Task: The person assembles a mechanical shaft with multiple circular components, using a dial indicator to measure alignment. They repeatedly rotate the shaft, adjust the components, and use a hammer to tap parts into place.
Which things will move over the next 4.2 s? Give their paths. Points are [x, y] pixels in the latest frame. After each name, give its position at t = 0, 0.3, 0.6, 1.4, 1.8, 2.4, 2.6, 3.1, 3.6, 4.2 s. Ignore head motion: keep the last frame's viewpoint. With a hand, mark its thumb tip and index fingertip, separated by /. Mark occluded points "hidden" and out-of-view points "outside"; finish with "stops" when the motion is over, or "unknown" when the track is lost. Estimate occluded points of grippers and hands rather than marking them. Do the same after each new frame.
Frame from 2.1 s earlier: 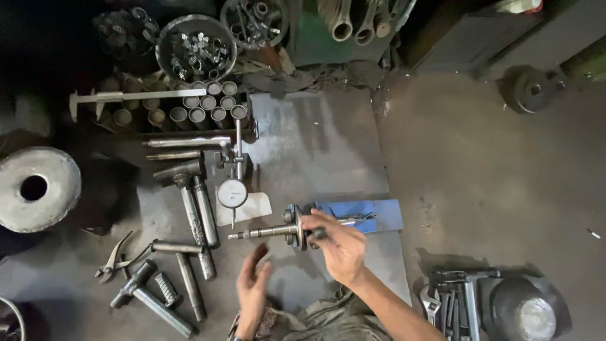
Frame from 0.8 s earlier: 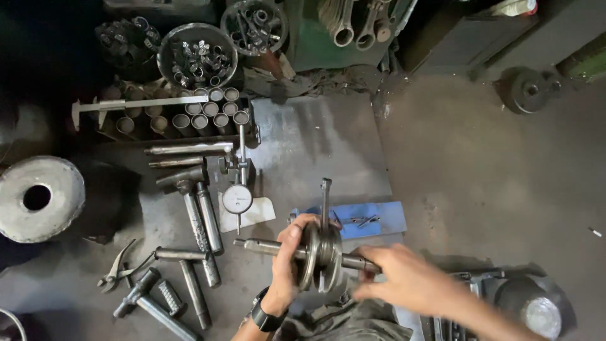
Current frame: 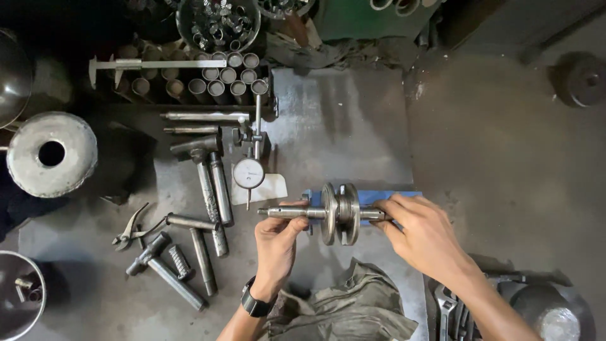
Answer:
steel crankshaft with connecting rod: [340, 214] [328, 215] [326, 215] [319, 218] stops
left hand: [304, 221]/[304, 208] [297, 221]/[298, 210] [297, 220]/[299, 212] [304, 231]/[297, 210] stops
right hand: [380, 225]/[380, 211] [365, 223]/[364, 211] [357, 223]/[357, 211] [383, 209]/[379, 221] [382, 213]/[378, 221] [387, 214]/[380, 215] [386, 216]/[381, 223] [381, 229]/[378, 213] [384, 221]/[380, 220] [383, 218]/[378, 222]

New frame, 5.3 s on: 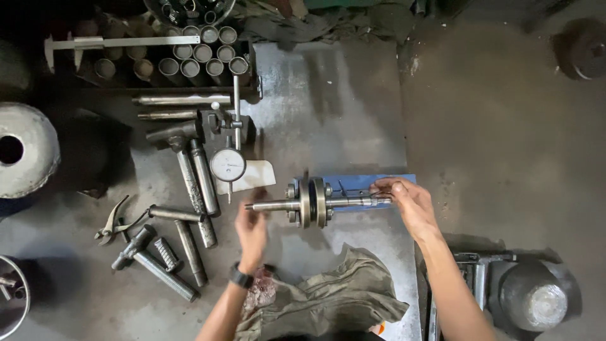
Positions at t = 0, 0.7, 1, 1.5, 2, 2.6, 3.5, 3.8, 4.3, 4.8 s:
dial indicator on magnetic stand: [231, 146] [234, 145] [264, 140] [267, 142] stops
left hand: [261, 213]/[256, 187] [238, 141]/[227, 111] [260, 140]/[254, 107] [251, 141]/[248, 106] [267, 141]/[260, 113] [268, 141]/[257, 111] stops
right hand: [395, 183]/[378, 184] [395, 181]/[377, 185] [394, 183]/[374, 186] [390, 186]/[374, 192] [379, 193]/[374, 205] [378, 198]/[375, 206] [385, 194]/[373, 193] [382, 196]/[373, 206] [377, 208]/[375, 201] [379, 195]/[370, 189]

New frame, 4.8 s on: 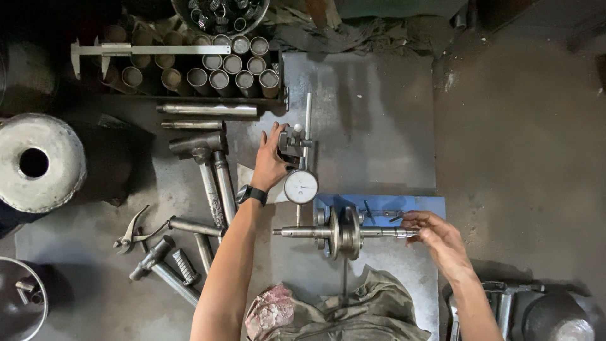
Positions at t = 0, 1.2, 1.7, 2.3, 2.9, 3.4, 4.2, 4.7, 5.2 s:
left hand: [298, 160]/[286, 125] [321, 261]/[307, 223] [326, 259]/[314, 224] stops
right hand: [417, 228]/[406, 218] [406, 243]/[407, 225] [414, 228]/[404, 237] [407, 240]/[407, 228] [407, 244]/[408, 226] [412, 235]/[407, 229] [409, 239]/[409, 226] [406, 243]/[406, 226] [408, 235]/[406, 231]

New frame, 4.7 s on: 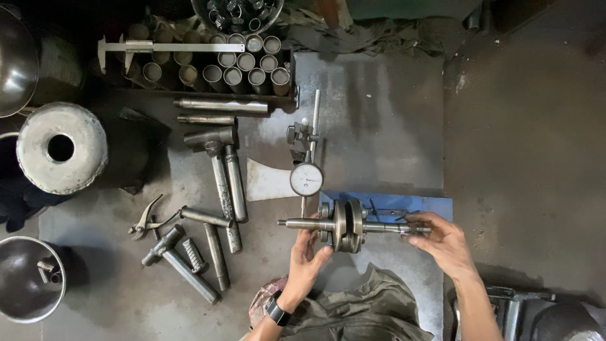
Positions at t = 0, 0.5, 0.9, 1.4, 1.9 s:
right hand: [409, 239]/[410, 222] [412, 231]/[410, 228] [412, 224]/[410, 234] stops

